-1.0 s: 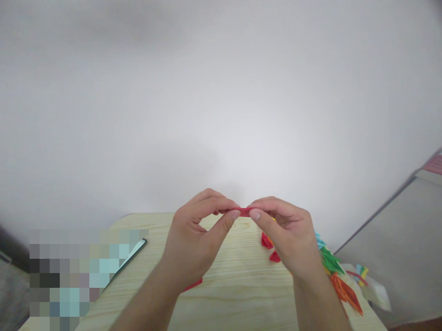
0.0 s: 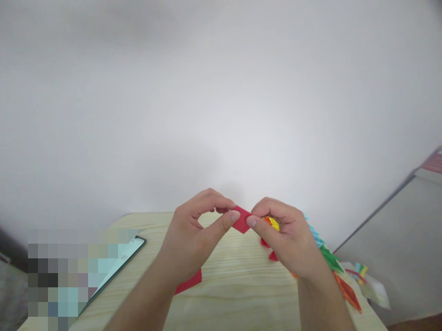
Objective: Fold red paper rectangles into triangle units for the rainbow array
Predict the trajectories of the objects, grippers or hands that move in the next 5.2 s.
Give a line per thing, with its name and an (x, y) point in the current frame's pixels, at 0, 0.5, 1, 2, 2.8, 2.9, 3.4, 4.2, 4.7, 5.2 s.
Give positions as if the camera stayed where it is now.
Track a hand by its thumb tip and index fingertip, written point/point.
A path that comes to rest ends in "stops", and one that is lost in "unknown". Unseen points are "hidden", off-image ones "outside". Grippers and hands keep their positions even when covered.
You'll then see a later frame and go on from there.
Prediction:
folded red paper piece: (242, 220) (244, 208) (247, 214) (245, 229) (238, 330) outside outside outside outside outside
left hand: (237, 213)/(238, 216) (233, 210)/(235, 213) (237, 216)/(240, 222) (244, 223)/(241, 234) (229, 330)/(230, 315) outside outside outside outside outside
right hand: (250, 217)/(253, 228) (253, 213)/(252, 219) (248, 216)/(253, 229) (253, 236)/(253, 247) outside/(245, 327) outside/(250, 317) outside outside outside outside

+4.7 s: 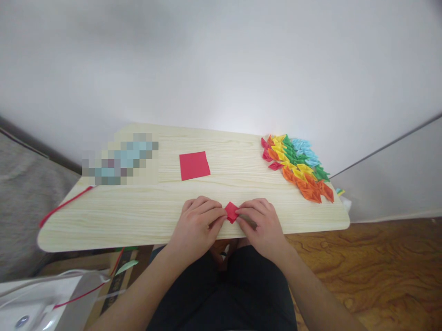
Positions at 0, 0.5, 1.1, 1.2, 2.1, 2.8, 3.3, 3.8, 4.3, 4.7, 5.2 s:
folded red paper piece: (231, 212) (232, 214) (232, 214) (232, 214) (231, 215) (231, 215) (232, 215) (231, 214) (232, 215) (232, 216) (243, 195)
left hand: (225, 216)/(228, 216) (225, 215)/(227, 217) (224, 214)/(222, 217) (224, 213)/(222, 216) (224, 211)/(224, 212) (224, 213)/(229, 210) (225, 213)/(230, 210) (225, 212)/(229, 210) (223, 211)/(232, 204) (224, 210)/(229, 209) (235, 197)/(232, 195)
right hand: (240, 219)/(234, 214) (240, 218)/(237, 216) (240, 212)/(240, 213) (239, 211)/(240, 213) (237, 209)/(241, 214) (240, 211)/(239, 212) (241, 210)/(239, 211) (238, 211)/(240, 207) (244, 211)/(241, 206) (243, 211)/(240, 208) (241, 199)/(239, 198)

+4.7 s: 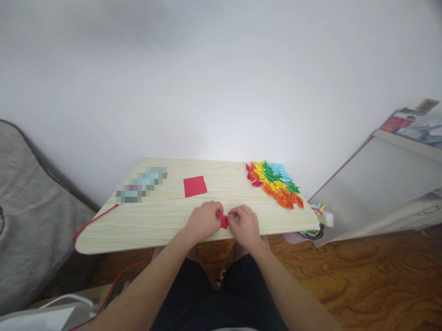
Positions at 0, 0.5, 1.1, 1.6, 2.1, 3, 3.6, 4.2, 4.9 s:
folded red paper piece: (224, 222) (231, 203) (224, 215) (225, 215) (225, 215) (224, 215) (224, 215) (224, 211) (224, 161)
left hand: (218, 217)/(222, 216) (225, 205)/(223, 205) (222, 219)/(224, 220) (223, 216)/(220, 219) (222, 214)/(219, 217) (219, 214)/(220, 215) (218, 214)/(225, 210) (219, 211)/(223, 208) (226, 157)/(227, 155)
right hand: (232, 217)/(229, 215) (229, 207)/(228, 207) (231, 220)/(226, 219) (231, 217)/(231, 218) (231, 214)/(233, 218) (230, 216)/(228, 213) (232, 217)/(230, 211) (230, 211)/(227, 212) (231, 158)/(230, 153)

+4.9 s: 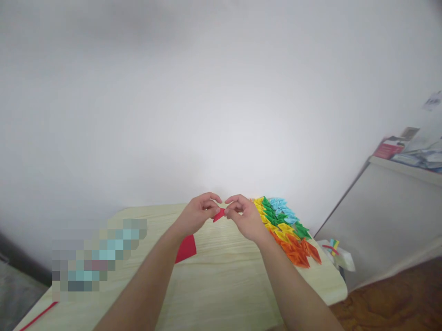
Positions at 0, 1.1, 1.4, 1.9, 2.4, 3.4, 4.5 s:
folded red paper piece: (220, 214) (219, 188) (220, 187) (225, 179) (224, 180) (220, 181) (222, 184)
left hand: (221, 209)/(223, 205) (217, 185)/(217, 186) (219, 183)/(218, 187) (224, 180)/(225, 178) (224, 187)/(222, 176) (219, 180)/(219, 178) (221, 180)/(220, 183)
right hand: (228, 211)/(226, 203) (222, 190)/(221, 182) (221, 186)/(223, 182) (228, 178)/(228, 178) (228, 182)/(223, 180) (225, 182)/(223, 180) (219, 188)/(221, 187)

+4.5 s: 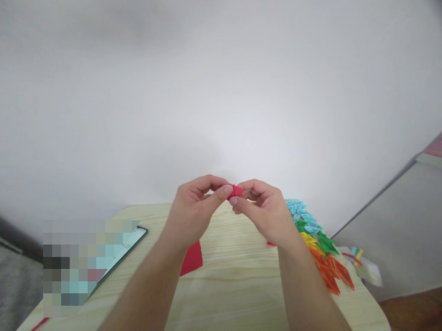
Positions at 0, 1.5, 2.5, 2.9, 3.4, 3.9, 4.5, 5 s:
folded red paper piece: (235, 192) (235, 192) (231, 192) (228, 209) (228, 213) (228, 208) (229, 204) (228, 204)
left hand: (234, 188)/(233, 190) (228, 188)/(232, 188) (225, 188)/(227, 187) (225, 222)/(232, 205) (225, 220)/(231, 220) (228, 215)/(228, 217) (229, 209)/(228, 211) (229, 206)/(224, 209)
right hand: (232, 199)/(233, 196) (246, 192)/(245, 189) (234, 200)/(231, 201) (232, 215)/(233, 213) (228, 227)/(231, 218) (230, 217)/(229, 214) (231, 209)/(234, 208) (232, 207)/(236, 208)

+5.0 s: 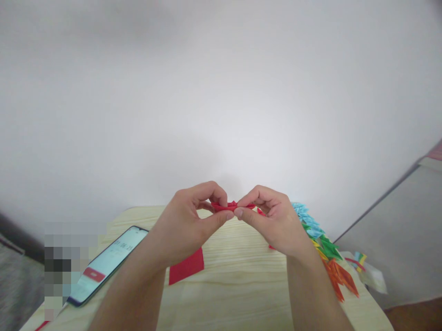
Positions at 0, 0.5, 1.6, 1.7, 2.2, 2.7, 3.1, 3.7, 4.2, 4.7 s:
folded red paper piece: (232, 207) (233, 208) (234, 206) (233, 206) (233, 203) (231, 198) (230, 197) (231, 200) (232, 199) (235, 202)
left hand: (233, 209)/(228, 212) (232, 210)/(225, 211) (234, 208)/(235, 210) (233, 207)/(234, 210) (232, 205)/(233, 206) (232, 200)/(231, 201) (230, 199)/(230, 201) (229, 201)/(229, 203) (228, 201)/(227, 201) (233, 204)/(234, 207)
right hand: (236, 209)/(240, 211) (237, 211)/(244, 205) (239, 211)/(238, 213) (239, 210)/(237, 212) (242, 206)/(240, 205) (246, 201)/(243, 195) (246, 200)/(242, 198) (247, 201)/(242, 204) (249, 198)/(247, 202) (238, 205)/(237, 207)

